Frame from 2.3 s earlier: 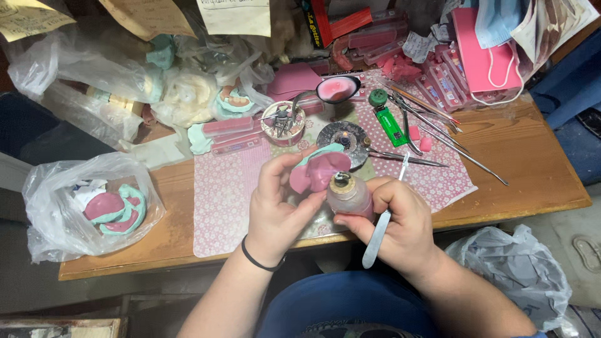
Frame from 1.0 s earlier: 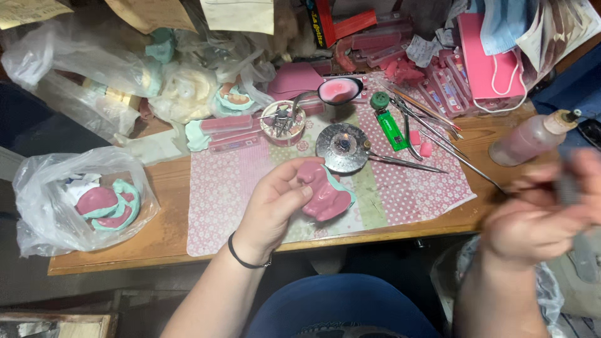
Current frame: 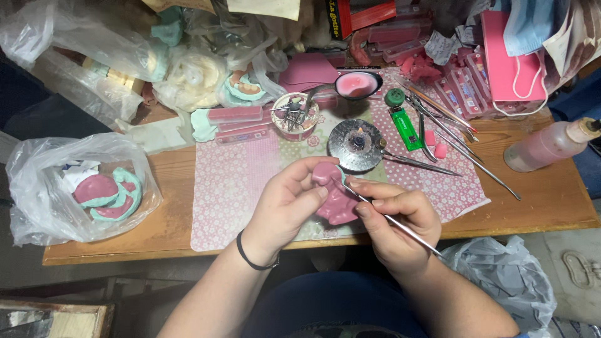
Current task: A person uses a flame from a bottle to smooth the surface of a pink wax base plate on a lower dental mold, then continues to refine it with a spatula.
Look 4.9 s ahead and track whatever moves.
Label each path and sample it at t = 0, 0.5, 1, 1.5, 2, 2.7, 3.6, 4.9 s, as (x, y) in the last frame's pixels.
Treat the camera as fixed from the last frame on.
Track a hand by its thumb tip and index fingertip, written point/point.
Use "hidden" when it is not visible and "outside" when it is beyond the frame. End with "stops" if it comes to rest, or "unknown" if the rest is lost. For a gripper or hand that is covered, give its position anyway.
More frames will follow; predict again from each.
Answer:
metal scalpel-like wax spatula: (393, 221) (393, 219) (391, 219) (393, 221) (394, 222) (392, 224) (386, 223) (393, 242)
right hand: (358, 207)/(376, 210) (357, 205)/(371, 208) (353, 203)/(369, 208) (358, 205)/(374, 212) (356, 205)/(372, 213) (349, 205)/(364, 216) (351, 210)/(366, 217) (362, 222)/(373, 231)

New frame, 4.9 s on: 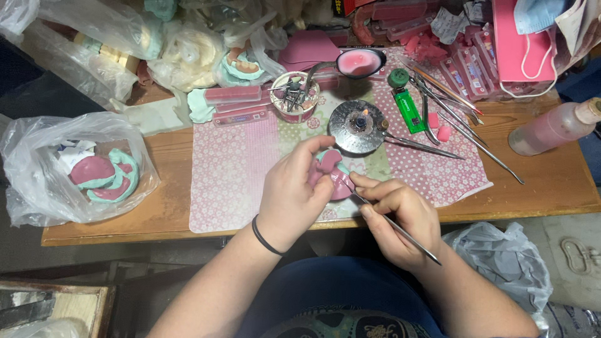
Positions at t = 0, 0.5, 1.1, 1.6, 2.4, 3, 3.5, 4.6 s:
teal dental mold with pink wax base plate: (332, 175) (332, 175) (334, 177) (335, 182) (334, 177) (324, 175) (327, 166) (334, 150)
plastic alcohol torch bottle: (550, 129) (550, 129) (550, 129) (550, 129) (550, 129) (550, 129) (554, 128) (393, 179)
metal scalpel-like wax spatula: (393, 224) (418, 194) (395, 191) (398, 199) (404, 205) (516, 213) (563, 157) (428, 199)
left hand: (319, 180)/(326, 143) (328, 175)/(333, 145) (331, 178)/(340, 150) (329, 181)/(340, 155) (330, 177)/(337, 150) (325, 175)/(322, 158) (330, 176)/(324, 141) (330, 181)/(314, 125)
right hand: (361, 205)/(372, 213) (375, 196)/(384, 191) (358, 197)/(368, 190) (359, 202)/(366, 198) (370, 202)/(381, 202) (512, 200)/(504, 175) (527, 137)/(583, 146) (379, 200)/(423, 194)

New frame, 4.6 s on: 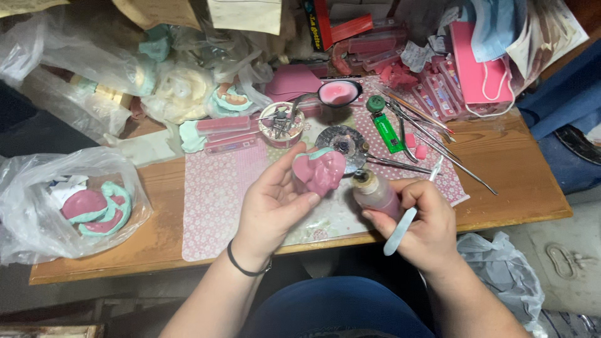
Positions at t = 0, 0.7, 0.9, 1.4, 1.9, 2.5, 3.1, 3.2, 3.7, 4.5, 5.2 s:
teal dental mold with pink wax base plate: (320, 171) (327, 186) (320, 196) (307, 187) (311, 187) (313, 188) (298, 185) (301, 185) (310, 194) (323, 201) (323, 207)
plastic alcohol torch bottle: (377, 195) (511, 145) (506, 145) stops
metal scalpel-like wax spatula: (411, 212) (528, 169) (559, 191) (385, 221) (360, 237) (355, 238) (378, 231) (387, 223) (359, 209) (393, 192) (364, 206)
curved strip of excess pink wax: hidden hidden hidden hidden hidden hidden hidden hidden hidden (349, 197) (337, 208)
left hand: (318, 200)/(301, 148) (314, 195)/(315, 167) (320, 202)/(317, 183) (303, 186)/(292, 172) (306, 186)/(297, 168) (308, 187)/(300, 171) (294, 181)/(281, 163) (297, 183)/(284, 163) (304, 199)/(297, 171) (328, 206)/(327, 181) (325, 208)/(332, 186)
right hand: (366, 216)/(406, 207) (493, 153)/(539, 158) (549, 164)/(572, 170) (358, 212)/(361, 199) (327, 214)/(339, 222) (327, 214)/(336, 224) (347, 210)/(357, 218) (355, 203)/(365, 208) (330, 196)/(353, 197) (354, 186)/(379, 182) (329, 205)/(355, 202)

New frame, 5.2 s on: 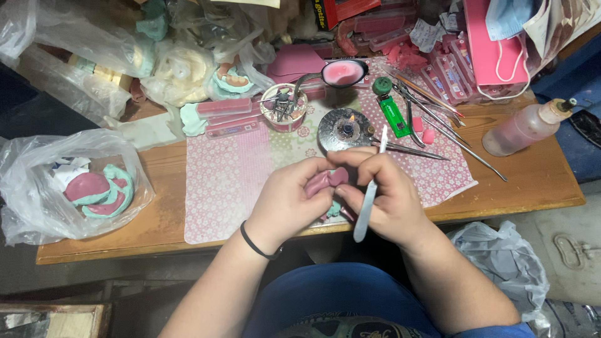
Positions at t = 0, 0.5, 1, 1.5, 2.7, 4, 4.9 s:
teal dental mold with pink wax base plate: (329, 191) (329, 187) (318, 179) (319, 182) (307, 173) stops
metal scalpel-like wax spatula: (371, 190) (388, 192) (450, 185) (462, 187) (363, 213) (355, 218) (353, 214)
curved strip of excess pink wax: (344, 192) (345, 186) (388, 171) (408, 180) (411, 172) stops
left hand: (331, 192)/(338, 169) (333, 193)/(337, 166) (313, 172)/(313, 148) (315, 187)/(323, 160) (311, 180)/(307, 157) (311, 180)/(310, 154) (308, 179)/(304, 155)
right hand: (335, 189)/(362, 185) (346, 180)/(378, 193) (406, 161)/(445, 174) (426, 172)/(458, 184) (323, 190)/(339, 200) (326, 194)/(331, 200) (317, 185)/(331, 198)

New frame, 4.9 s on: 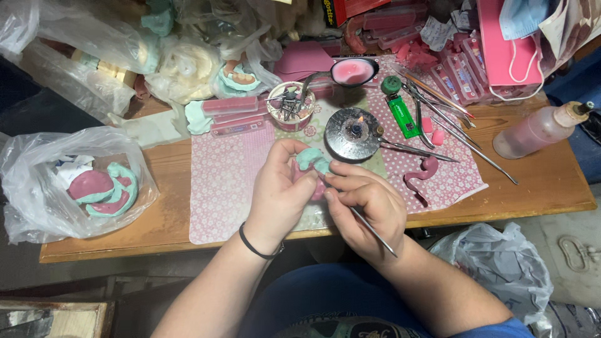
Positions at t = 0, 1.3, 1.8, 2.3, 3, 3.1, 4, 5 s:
teal dental mold with pink wax base plate: (311, 172) (331, 190) (322, 180) (324, 181) (330, 176) (332, 177) (335, 177) (333, 173)
metal scalpel-like wax spatula: (362, 218) (385, 197) (376, 190) (390, 191) (393, 198) (395, 199) (395, 203) (387, 207)
left hand: (314, 180)/(310, 155) (329, 194)/(334, 163) (322, 183)/(315, 150) (325, 181)/(311, 147) (314, 164)/(315, 145) (316, 163)/(317, 145) (315, 169)/(307, 139) (328, 179)/(323, 138)
right hand: (324, 187)/(338, 200) (346, 190)/(374, 194) (338, 192)/(363, 186) (356, 186)/(374, 180) (356, 188)/(379, 191) (356, 188)/(380, 193) (350, 199)/(381, 201) (351, 193)/(374, 202)

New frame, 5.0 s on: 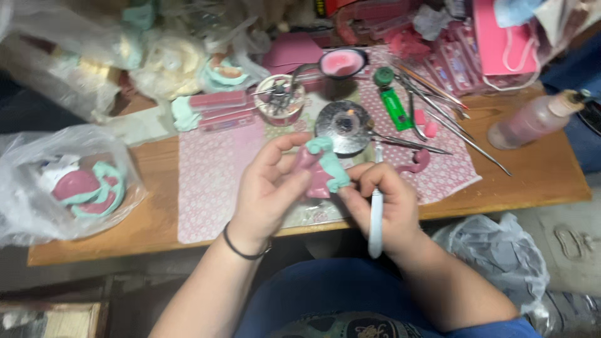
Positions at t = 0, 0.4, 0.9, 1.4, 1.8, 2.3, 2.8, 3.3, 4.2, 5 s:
teal dental mold with pink wax base plate: (321, 168) (293, 151) (300, 151) (313, 151) (311, 153) (312, 157) (295, 159) (291, 160) (313, 156) (312, 157)
plastic alcohol torch bottle: (531, 121) (531, 121) (531, 121) (529, 123) (528, 133) (391, 182) (369, 177) (366, 178) (359, 178) (368, 176)
metal scalpel-like wax spatula: (377, 202) (345, 239) (378, 250) (553, 155) (551, 167) (431, 208) (404, 203) (398, 205) (398, 199) (409, 201)
left hand: (315, 175)/(310, 132) (276, 156)/(266, 122) (287, 163)/(273, 121) (312, 187)/(286, 131) (317, 188)/(286, 126) (319, 191)/(285, 128) (285, 184)/(290, 128) (277, 181)/(289, 127) (329, 184)/(302, 132) (327, 187)/(298, 131)
right hand: (341, 189)/(364, 197) (317, 231)/(345, 237) (338, 249)/(364, 241) (509, 132)/(564, 140) (510, 146)/(559, 154) (385, 209)/(425, 200) (358, 196)/(398, 199) (355, 196)/(391, 202) (352, 197)/(390, 196) (368, 195)/(403, 201)

